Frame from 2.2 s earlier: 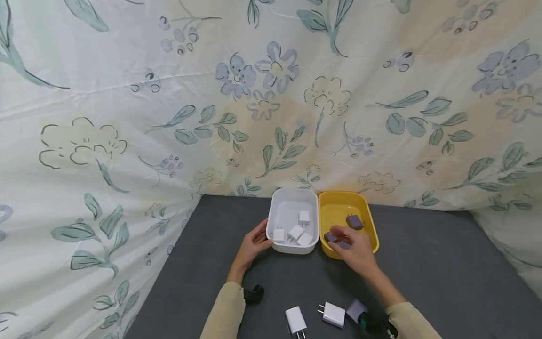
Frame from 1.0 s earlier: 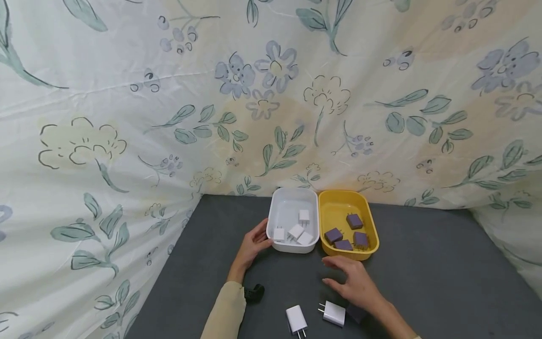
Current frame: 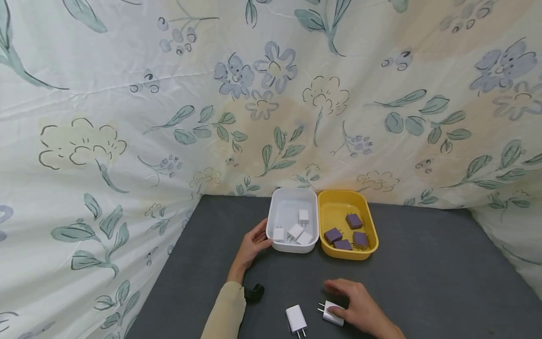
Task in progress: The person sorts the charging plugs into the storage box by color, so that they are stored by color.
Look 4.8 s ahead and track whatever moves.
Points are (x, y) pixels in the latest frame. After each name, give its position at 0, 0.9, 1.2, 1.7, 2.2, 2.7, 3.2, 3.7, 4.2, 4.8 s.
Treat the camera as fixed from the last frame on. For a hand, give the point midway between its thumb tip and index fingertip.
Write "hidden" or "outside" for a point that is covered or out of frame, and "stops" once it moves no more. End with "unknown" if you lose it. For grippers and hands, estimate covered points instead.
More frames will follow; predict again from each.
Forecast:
white charging plug: (334, 314) (333, 312) (333, 311) (327, 289) (324, 272) (320, 256) (312, 240) (308, 229) (305, 219) (306, 225)
right hand: (327, 298) (326, 311) (325, 310) (323, 287) (321, 270) (316, 254) (311, 240) (306, 227) (305, 218) (304, 205)

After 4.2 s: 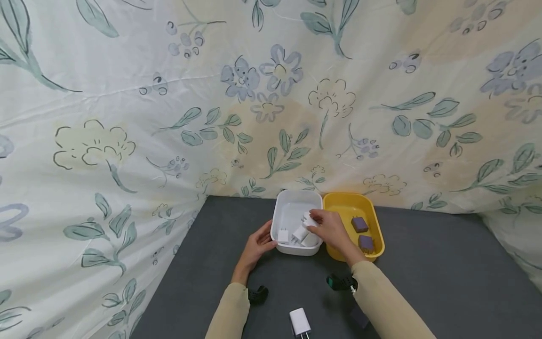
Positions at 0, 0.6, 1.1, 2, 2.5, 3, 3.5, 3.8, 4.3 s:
right hand: (310, 220) (309, 208) (319, 214) (308, 237) (301, 261) (297, 288) (296, 311) (298, 320) (299, 319)

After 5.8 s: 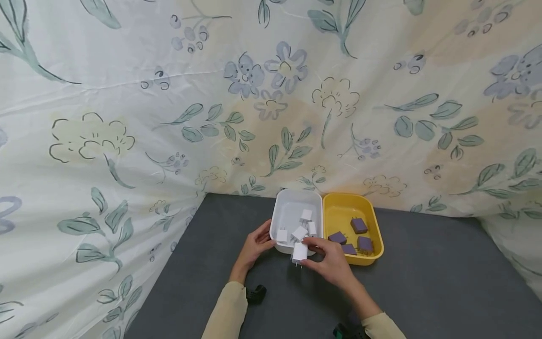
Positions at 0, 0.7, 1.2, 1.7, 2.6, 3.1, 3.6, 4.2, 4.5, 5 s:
white charging plug: (300, 252) (302, 233) (299, 227) (299, 219) (290, 221) stops
right hand: (303, 254) (305, 233) (302, 225) (302, 218) (310, 214) (313, 219) (321, 234) (330, 253) (337, 263) (345, 281)

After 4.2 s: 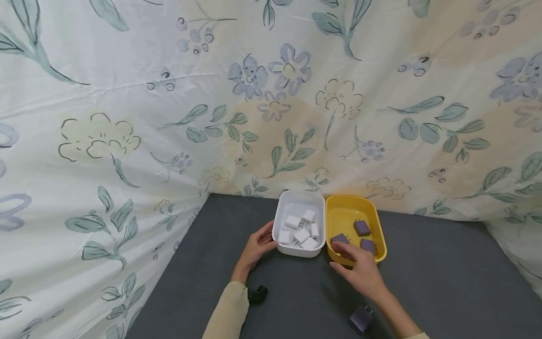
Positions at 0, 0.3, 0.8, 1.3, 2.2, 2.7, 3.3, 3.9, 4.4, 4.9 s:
purple charging plug: (362, 319) (362, 319) (362, 319) (362, 319) (360, 320) (357, 315) (350, 300) (344, 289) (346, 268) (347, 256)
right hand: (333, 255) (339, 265) (347, 283) (352, 302) (362, 315) (360, 310) (353, 296) (348, 284) (350, 267) (352, 255)

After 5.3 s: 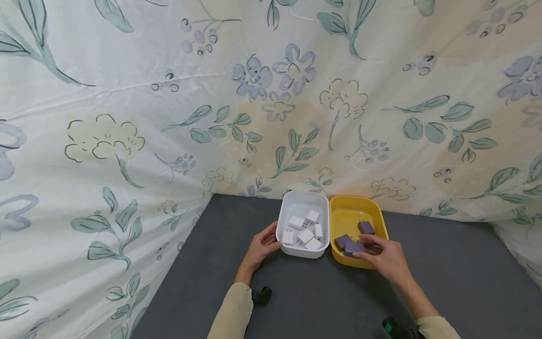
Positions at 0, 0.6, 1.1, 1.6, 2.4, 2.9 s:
purple charging plug: (354, 248) (356, 236) (359, 229) (363, 223) (355, 214) (350, 222)
right hand: (358, 247) (361, 234) (365, 226) (370, 219) (363, 210) (372, 217)

